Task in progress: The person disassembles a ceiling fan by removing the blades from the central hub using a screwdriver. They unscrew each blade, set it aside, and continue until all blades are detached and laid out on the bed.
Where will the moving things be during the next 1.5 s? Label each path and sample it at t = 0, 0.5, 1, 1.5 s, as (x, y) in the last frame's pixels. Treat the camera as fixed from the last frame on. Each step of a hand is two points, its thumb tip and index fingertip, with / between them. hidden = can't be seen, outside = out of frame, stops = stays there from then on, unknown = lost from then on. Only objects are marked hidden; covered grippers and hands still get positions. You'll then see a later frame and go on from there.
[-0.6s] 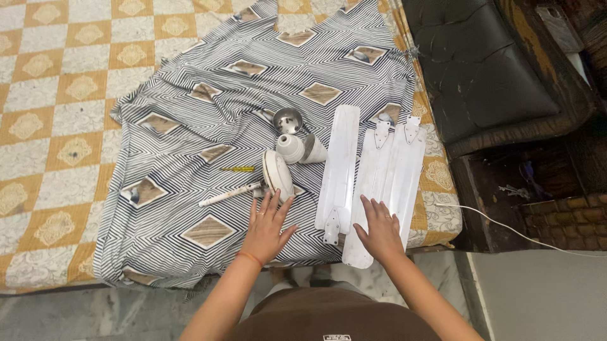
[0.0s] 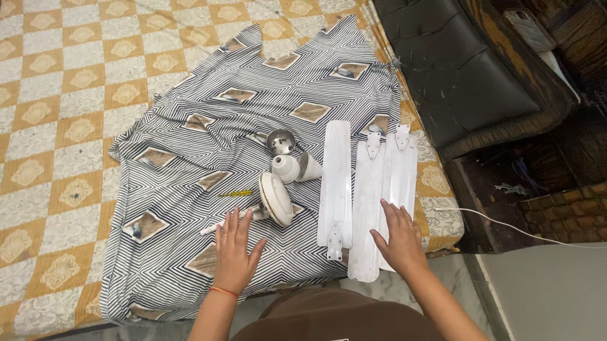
left hand: (265, 241)/(248, 212) (268, 232)/(253, 204) stops

